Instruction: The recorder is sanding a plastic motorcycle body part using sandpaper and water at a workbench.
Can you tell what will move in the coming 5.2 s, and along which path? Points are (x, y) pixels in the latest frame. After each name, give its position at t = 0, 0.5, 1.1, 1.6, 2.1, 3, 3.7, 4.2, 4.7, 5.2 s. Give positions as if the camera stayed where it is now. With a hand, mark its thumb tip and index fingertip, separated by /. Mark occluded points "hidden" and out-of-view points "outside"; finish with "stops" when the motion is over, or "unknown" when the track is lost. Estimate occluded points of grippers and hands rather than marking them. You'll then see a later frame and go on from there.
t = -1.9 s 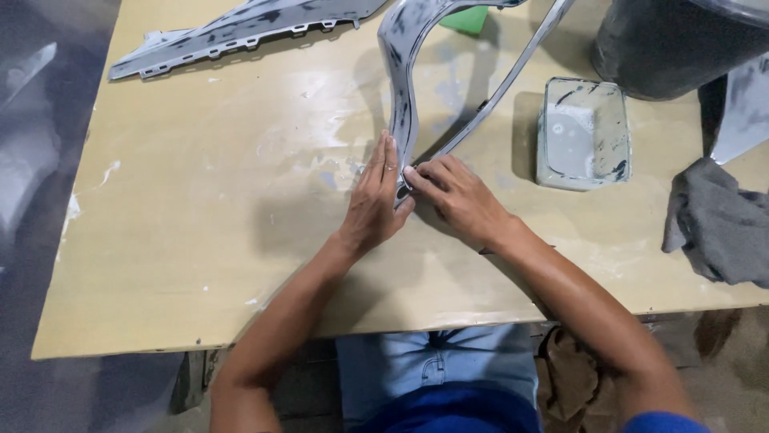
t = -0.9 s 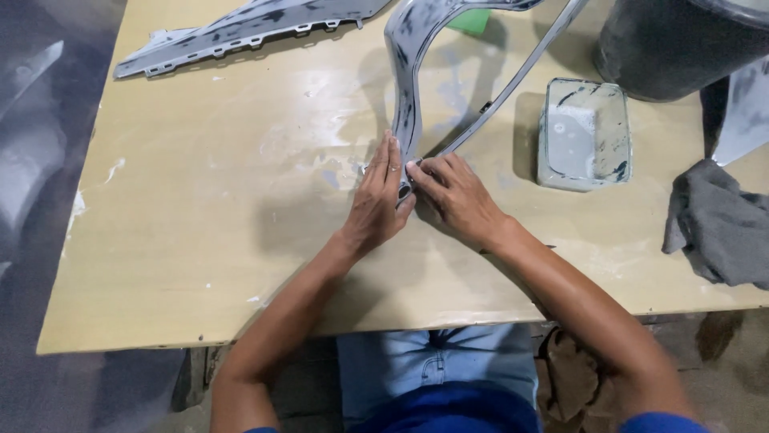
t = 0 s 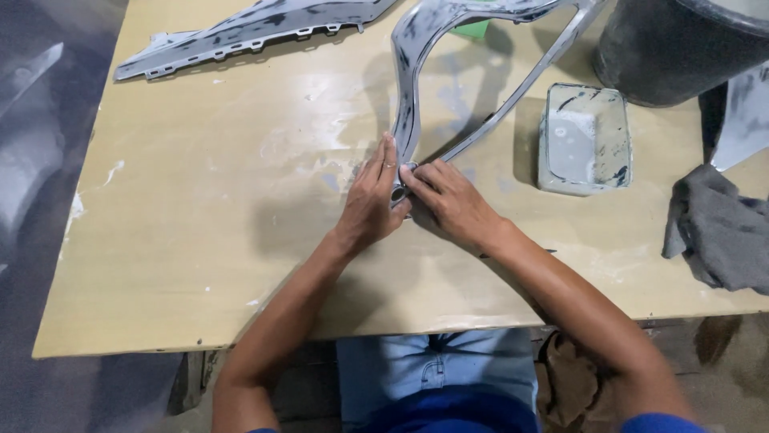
small dark piece of sandpaper: (411, 166) (412, 163) (421, 138) (413, 152) (413, 156) (422, 133) (416, 148) (421, 138) (422, 134) (423, 131)
left hand: (409, 200)/(394, 139) (410, 199)/(396, 140) (419, 195)/(395, 136) stops
right hand: (407, 197)/(400, 177) (413, 192)/(402, 174) (425, 159)/(411, 143) (420, 168)/(405, 162) (420, 175)/(405, 165) (430, 154)/(414, 138) (424, 165)/(409, 156) (425, 158)/(413, 145) (426, 155)/(414, 141) (426, 151)/(415, 136)

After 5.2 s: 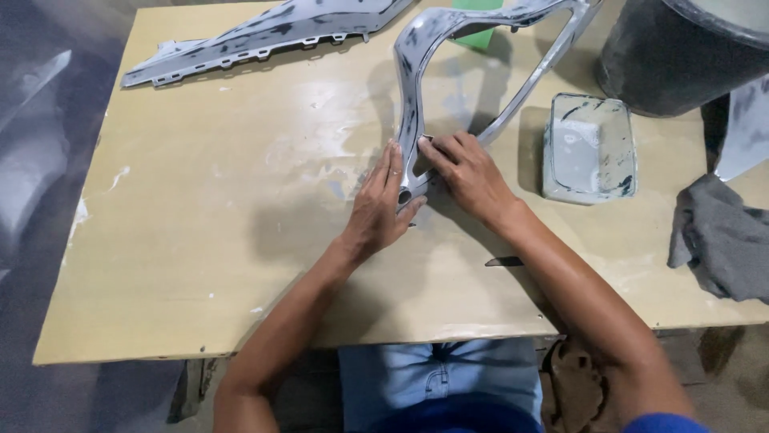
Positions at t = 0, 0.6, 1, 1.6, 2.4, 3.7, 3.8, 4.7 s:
small dark piece of sandpaper: (428, 137) (430, 122) (421, 149) (425, 141) (417, 165) (421, 180) (416, 172) (413, 170)
right hand: (431, 157)/(420, 143) (433, 142)/(419, 124) (425, 171)/(412, 158) (431, 163)/(413, 144) (421, 187)/(410, 173) (426, 195)/(412, 187) (419, 192)/(407, 178) (417, 191)/(400, 176)

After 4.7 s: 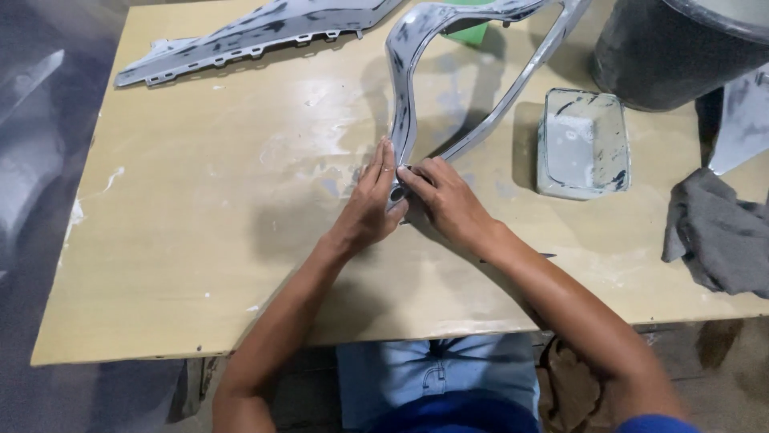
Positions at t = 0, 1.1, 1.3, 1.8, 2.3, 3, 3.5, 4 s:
small dark piece of sandpaper: (407, 167) (416, 178) (414, 176) (446, 175) hidden hidden hidden hidden
right hand: (412, 188)/(394, 173) (429, 195)/(406, 183) (418, 197)/(401, 182) (451, 194)/(443, 181) (412, 192)/(404, 183) (433, 178)/(426, 164) (428, 178)/(421, 166) (413, 186)/(410, 170)

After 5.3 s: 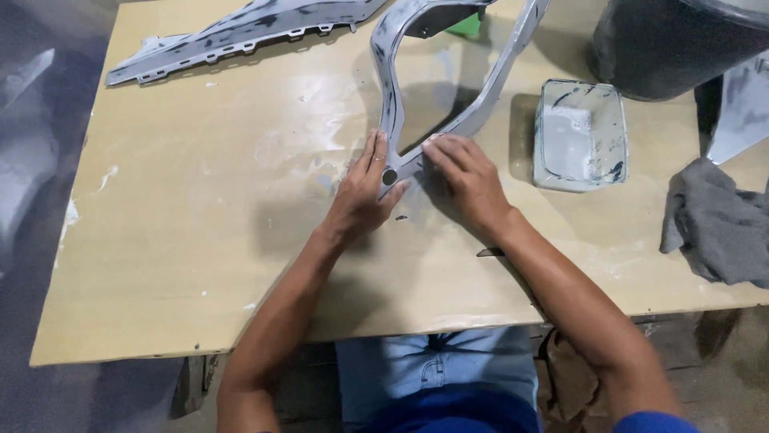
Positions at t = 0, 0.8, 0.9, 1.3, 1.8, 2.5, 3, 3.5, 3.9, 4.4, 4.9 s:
left hand: (405, 185)/(384, 134) (406, 193)/(394, 132) (405, 195)/(394, 133) (401, 186)/(400, 137) (397, 204)/(406, 138) (400, 200)/(398, 141) stops
right hand: (432, 171)/(420, 144) (429, 170)/(421, 150) (417, 187)/(405, 168) (424, 182)/(409, 170) (430, 174)/(416, 162) (418, 198)/(400, 187) (429, 180)/(418, 161) (429, 184)/(410, 171) (430, 180)/(414, 162) (432, 174)/(415, 155) (430, 171)/(414, 154)

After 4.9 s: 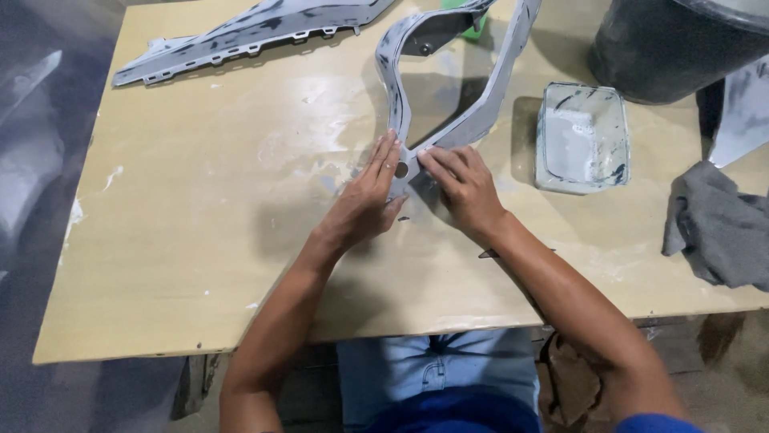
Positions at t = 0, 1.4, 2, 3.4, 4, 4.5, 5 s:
right hand: (433, 171)/(417, 154) (432, 173)/(419, 158) (426, 189)/(413, 171) (422, 185)/(411, 168) (418, 175)/(406, 157) (427, 178)/(416, 161) (431, 191)/(417, 172)

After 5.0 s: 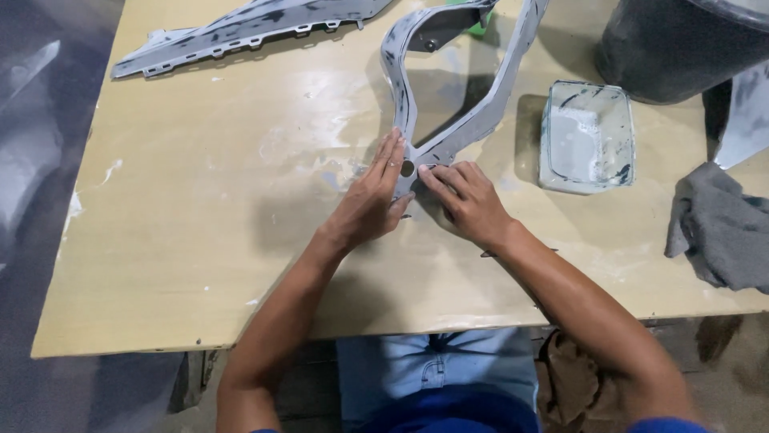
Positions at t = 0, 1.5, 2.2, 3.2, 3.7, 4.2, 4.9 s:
small dark piece of sandpaper: hidden (443, 154) (427, 177) (428, 175) hidden hidden hidden
left hand: (411, 195)/(405, 141) (415, 200)/(407, 141) (421, 191)/(422, 168) (427, 185)/(415, 178) (416, 191)/(401, 130) (412, 193)/(403, 132) (409, 203)/(409, 134)
right hand: (433, 190)/(419, 170) (450, 166)/(456, 154) (434, 183)/(435, 152) (429, 181)/(432, 173) (433, 173)/(418, 166) (441, 173)/(425, 156) (437, 183)/(419, 166)

